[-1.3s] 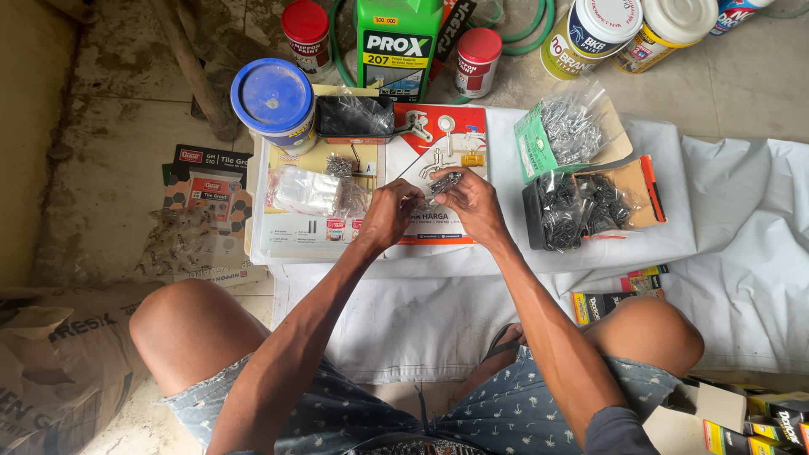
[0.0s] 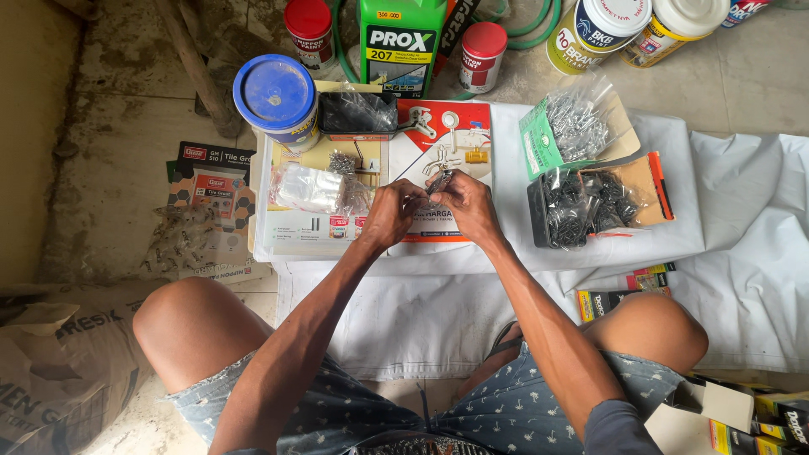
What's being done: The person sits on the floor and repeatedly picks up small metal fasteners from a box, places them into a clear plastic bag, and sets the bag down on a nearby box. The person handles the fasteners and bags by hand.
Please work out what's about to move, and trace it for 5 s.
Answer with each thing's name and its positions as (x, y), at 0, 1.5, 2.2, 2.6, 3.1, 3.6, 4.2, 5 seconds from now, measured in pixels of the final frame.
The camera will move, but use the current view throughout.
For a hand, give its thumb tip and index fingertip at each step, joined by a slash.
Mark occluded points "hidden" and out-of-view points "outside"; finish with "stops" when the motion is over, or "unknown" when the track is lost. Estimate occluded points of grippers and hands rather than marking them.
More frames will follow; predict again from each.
small clear bag of nails: (423, 200) (424, 198) (417, 198) (414, 192) (397, 177) (358, 161) (349, 162) (345, 161)
small metal stapler: (440, 182) (439, 176) (423, 230) (416, 230) stops
left hand: (422, 200)/(427, 199) (421, 199)/(425, 197) (418, 201)/(411, 183) (408, 191)/(393, 182) (388, 207)/(386, 203) (388, 220)/(388, 215) (389, 217)/(387, 214) (394, 210)/(396, 204)
right hand: (428, 194)/(433, 186) (427, 188)/(432, 180) (422, 245)/(422, 225) (418, 214)/(432, 179) (395, 191)/(401, 165) (365, 177)/(358, 145) (357, 170)/(352, 144) (515, 178)/(512, 174)

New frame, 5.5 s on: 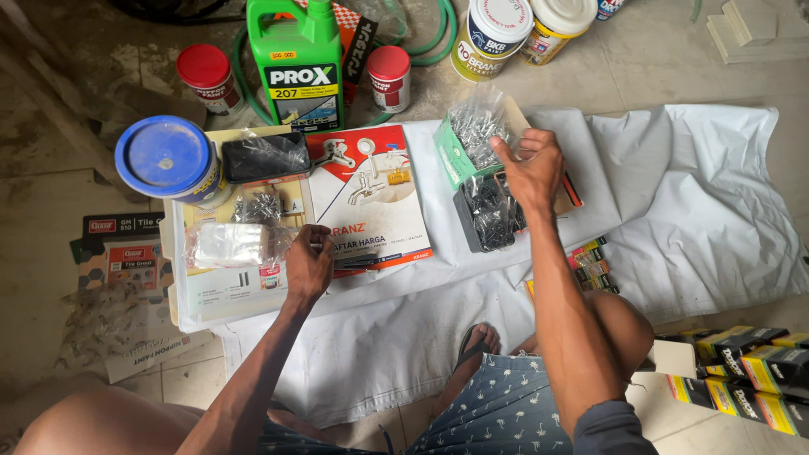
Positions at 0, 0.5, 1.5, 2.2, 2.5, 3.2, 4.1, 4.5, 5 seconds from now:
small clear bag of nails: hidden (519, 138) (350, 222) (351, 234) (349, 233) stops
left hand: (328, 240)/(329, 233) (340, 240)/(340, 232) (355, 235)/(350, 221) (346, 228)/(345, 222) (339, 222)/(339, 218) stops
right hand: (492, 140)/(525, 135) (541, 117)/(534, 110) (354, 228)/(353, 199) (355, 228)/(356, 219) (357, 220)/(356, 214) (359, 212)/(357, 206) (365, 217)/(362, 212) stops

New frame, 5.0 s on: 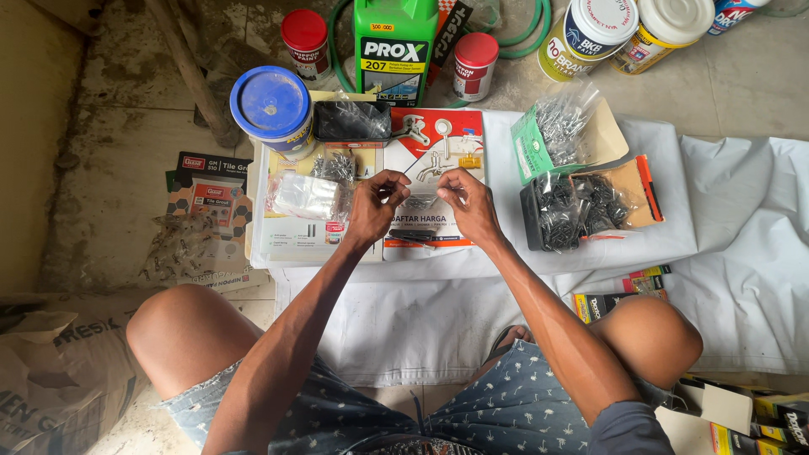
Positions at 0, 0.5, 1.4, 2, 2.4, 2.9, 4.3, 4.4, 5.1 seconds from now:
left hand: (409, 193)/(410, 186) (410, 193)/(412, 190) (408, 198)/(409, 194) (405, 196)/(410, 194) (404, 195)/(409, 192) (404, 195)/(409, 191) (414, 208)/(413, 197) stops
right hand: (439, 189)/(438, 185) (440, 187)/(435, 186) (433, 195)/(433, 190) (436, 192)/(432, 190) (438, 191)/(432, 189) (429, 199)/(428, 188) (426, 208)/(428, 192) (424, 212)/(427, 192) (427, 204)/(435, 181)

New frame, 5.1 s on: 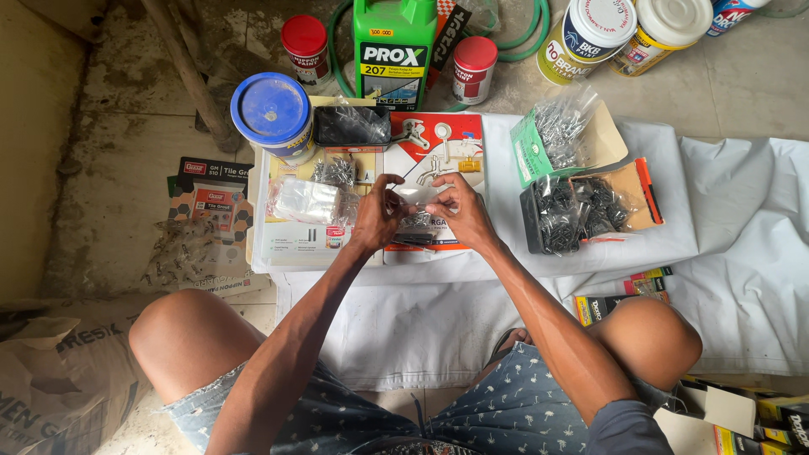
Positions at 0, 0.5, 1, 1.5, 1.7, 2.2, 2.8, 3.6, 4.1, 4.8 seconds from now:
left hand: (413, 208)/(401, 184) (415, 203)/(409, 199) (407, 197)/(399, 189) (408, 198)/(404, 193) (408, 197)/(404, 196) (406, 197)/(406, 194) (406, 197)/(406, 194) (405, 198)/(406, 194) (408, 206)/(408, 195) (405, 202)/(406, 200)
right hand: (427, 208)/(434, 184) (431, 201)/(430, 193) (431, 204)/(437, 187) (435, 195)/(434, 185) (436, 195)/(434, 188) (434, 194)/(433, 192) (437, 193)/(434, 188) (436, 194)/(433, 189) (437, 196)/(434, 190) (433, 201)/(434, 197)

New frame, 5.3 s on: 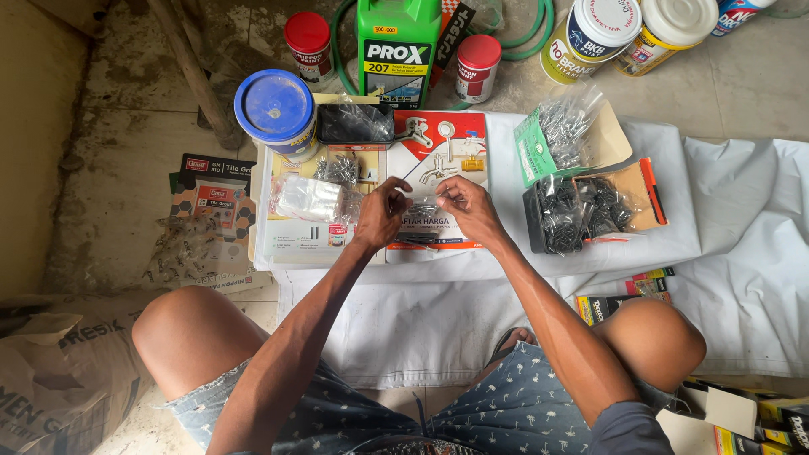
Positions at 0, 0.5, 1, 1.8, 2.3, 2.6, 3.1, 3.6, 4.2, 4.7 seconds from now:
right hand: (440, 200)/(437, 190) (438, 202)/(437, 195) (437, 207)/(436, 196) (439, 201)/(437, 200) (438, 202)/(438, 202) (437, 203)/(436, 203) (436, 203)/(436, 202) (433, 205)/(435, 202) (432, 204)/(434, 196) (414, 251)/(419, 231)

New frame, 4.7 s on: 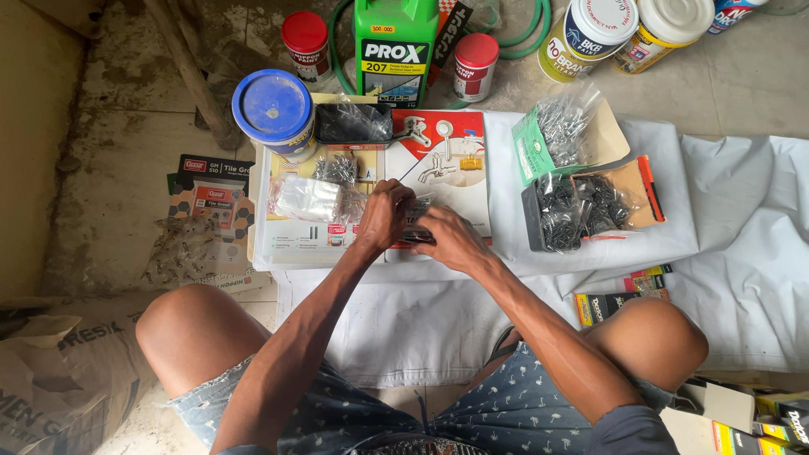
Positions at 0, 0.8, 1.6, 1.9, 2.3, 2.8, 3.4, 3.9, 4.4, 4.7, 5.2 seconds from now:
small metal stapler: (417, 235) (453, 173) (432, 188) (432, 189) (429, 189) (429, 190) (428, 191) (430, 190) (430, 189) (434, 184) (457, 194)
right hand: (413, 250)/(418, 229) (444, 186)/(444, 168) (424, 201)/(424, 187) (422, 201)/(422, 184) (419, 202)/(421, 192) (421, 201)/(423, 195) (420, 201)/(421, 195) (422, 198)/(424, 194) (424, 197)/(425, 194) (426, 190)/(427, 177) (449, 206)/(459, 207)

